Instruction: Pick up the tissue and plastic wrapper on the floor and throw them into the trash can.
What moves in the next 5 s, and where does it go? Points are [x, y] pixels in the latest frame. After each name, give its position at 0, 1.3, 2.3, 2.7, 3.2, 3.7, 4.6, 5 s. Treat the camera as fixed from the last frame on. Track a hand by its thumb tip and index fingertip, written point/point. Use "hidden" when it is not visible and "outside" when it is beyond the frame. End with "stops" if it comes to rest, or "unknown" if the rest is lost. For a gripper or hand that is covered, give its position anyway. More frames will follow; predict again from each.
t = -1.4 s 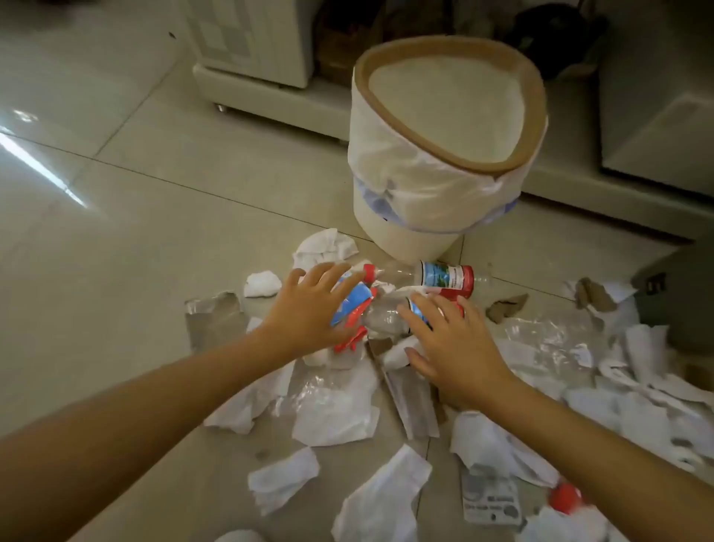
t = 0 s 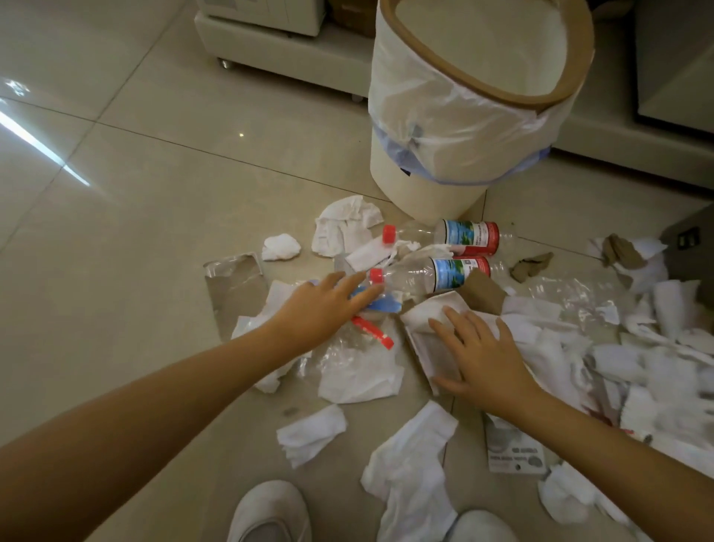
blue and red plastic wrapper: [377, 304] [358, 313] [374, 221] [372, 103] [402, 38] [535, 15] hidden hidden
cardboard sheet with white tissue: [437, 330] [460, 321] [499, 250] [543, 52] outside hidden hidden hidden
left hand: [331, 319]/[372, 283] [320, 337]/[375, 288] [314, 246]/[383, 200] [305, 138]/[376, 65] [344, 100]/outside [472, 52]/outside [491, 254]/[498, 224] [508, 313]/[509, 253]
right hand: [436, 390]/[439, 326] [466, 367]/[443, 344] [511, 294]/[498, 271] [555, 124]/[549, 84] [518, 59]/[504, 14] [581, 54]/[575, 55] [527, 263]/[530, 236] [519, 316]/[544, 274]

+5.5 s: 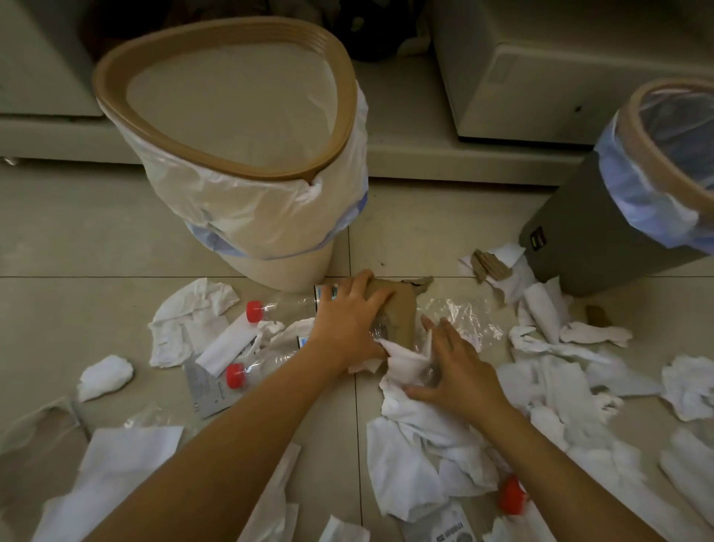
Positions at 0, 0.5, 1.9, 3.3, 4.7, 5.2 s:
brown cardboard piece: [390, 308] [382, 315] [5, 0] hidden hidden hidden
bunch of white tissue and clear film: [422, 402] [434, 377] hidden hidden hidden hidden
large crumpled white tissue: [190, 318] [190, 318] [190, 318] hidden [220, 327] [147, 378]
bunch of grey foil wrappers: [39, 464] [39, 464] [39, 464] [39, 464] [39, 464] [185, 415]
left hand: [388, 346]/[388, 282] [384, 337]/[388, 324] outside [197, 323]/[187, 259] [200, 383]/[213, 350] [113, 411]/[164, 373]
right hand: [400, 390]/[428, 312] [401, 389]/[410, 369] [278, 42]/outside [217, 297]/[208, 232] [254, 426]/[232, 375] [266, 448]/[225, 415]

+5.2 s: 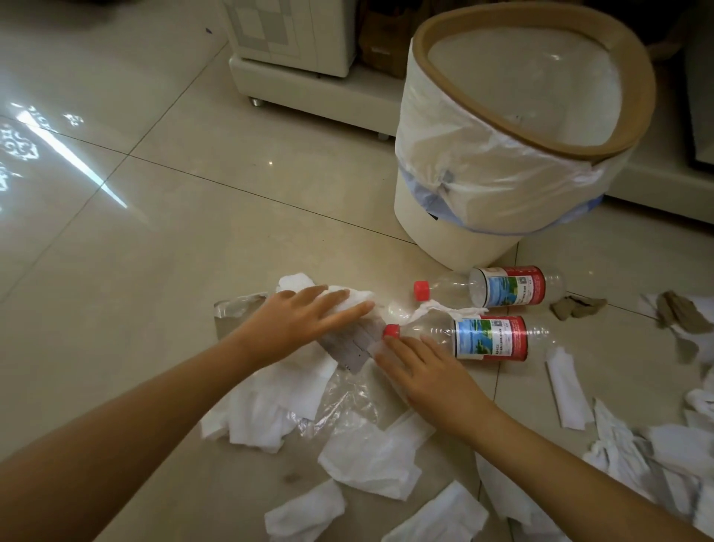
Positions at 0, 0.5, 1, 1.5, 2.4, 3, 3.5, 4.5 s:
large crumpled white tissue: [344, 298] [297, 318] [270, 344] [264, 346] [233, 381] [239, 367] [290, 294] [529, 68]
bunch of grey foil wrappers: [355, 341] [314, 347] [277, 358] [246, 327] [205, 350] [242, 347] [353, 295] [599, 37]
left hand: [311, 315]/[362, 299] [267, 328]/[311, 320] [240, 350]/[285, 346] [237, 357]/[277, 344] [199, 399]/[234, 378] [190, 379]/[236, 362] [235, 299]/[286, 282] [508, 79]/[565, 13]
right hand: [407, 396]/[384, 353] [387, 387]/[373, 350] [334, 381]/[315, 329] [344, 346]/[312, 308] [280, 390]/[250, 335] [308, 371]/[291, 308] [382, 313]/[382, 223] [553, 79]/outside

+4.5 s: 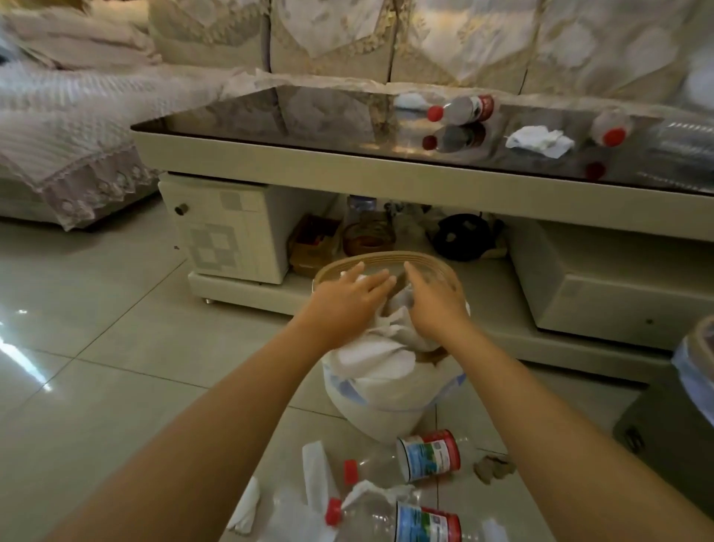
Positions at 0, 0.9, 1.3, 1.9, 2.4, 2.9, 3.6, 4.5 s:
large crumpled white tissue: [368, 318] [383, 317] hidden hidden hidden hidden hidden hidden
small white tissue wad: [245, 505] [245, 505] [245, 505] [245, 505] [245, 505] [275, 516] [229, 539] outside
left hand: [373, 308]/[396, 273] [391, 296]/[395, 287] [404, 319]/[401, 281] [289, 532]/[283, 455] outside/[260, 484] [253, 537]/[262, 520] [196, 540]/[209, 522] outside
right hand: [406, 301]/[408, 258] [412, 301]/[407, 278] [415, 312]/[413, 283] [314, 520]/[308, 465] outside/[302, 459] outside/[302, 481] outside outside

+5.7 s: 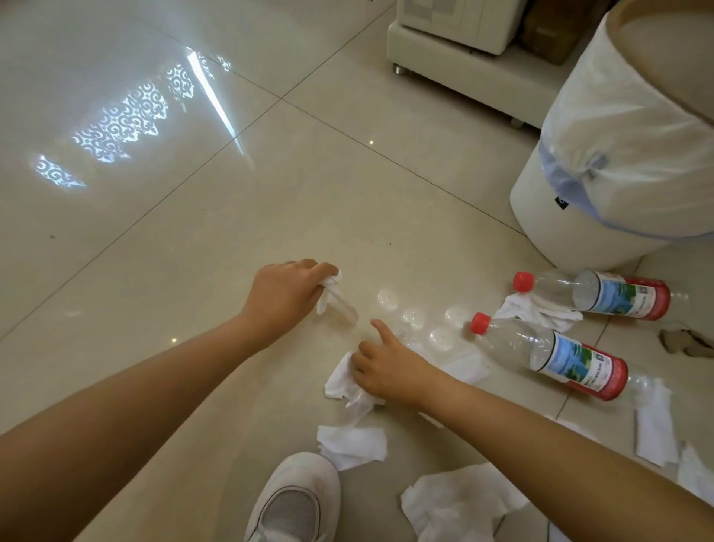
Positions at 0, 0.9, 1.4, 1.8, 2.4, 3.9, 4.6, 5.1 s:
small white tissue wad: [332, 294] [345, 288] [514, 181] outside hidden hidden hidden hidden
clear plastic wrapper with tissue: [357, 386] [365, 388] [590, 256] outside outside hidden hidden hidden
left hand: [318, 278]/[330, 272] [333, 272]/[346, 268] [505, 162]/[529, 145] outside [673, 32]/outside outside outside outside
right hand: [391, 371]/[386, 374] [395, 372]/[377, 367] [622, 258]/[621, 221] outside [697, 78]/outside outside outside outside

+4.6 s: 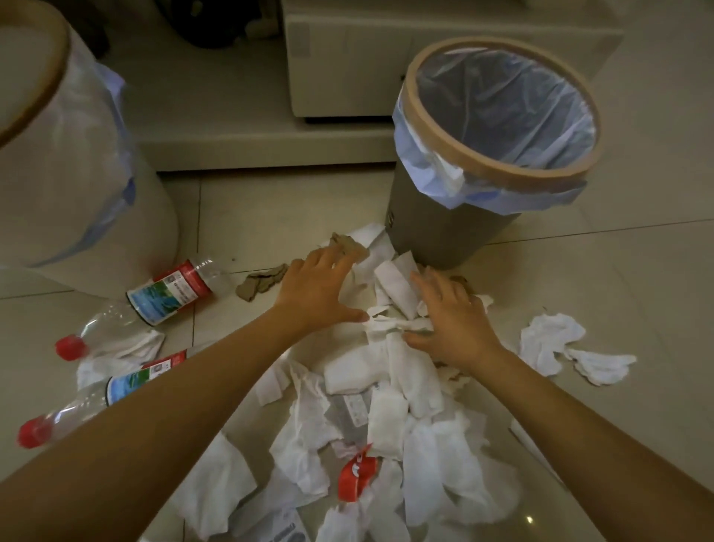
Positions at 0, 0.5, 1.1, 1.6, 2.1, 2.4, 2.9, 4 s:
white tissue with cardboard scrap: [363, 246] [392, 277] [359, 268] [338, 282] [286, 261] [214, 240] [70, 79] outside
bunch of white tissue strips: [399, 330] [399, 330] [399, 330] [363, 345] [309, 320] [254, 295] [94, 131] outside
left hand: [369, 314]/[359, 245] [395, 292]/[384, 245] [348, 265]/[346, 251] [318, 279]/[320, 265] [256, 280]/[266, 241] [151, 284]/[167, 229] outside outside
right hand: [401, 331]/[415, 268] [397, 325]/[414, 263] [401, 347]/[420, 282] [375, 349]/[366, 322] [331, 327]/[321, 308] [279, 293]/[267, 272] [120, 142]/[74, 84] outside

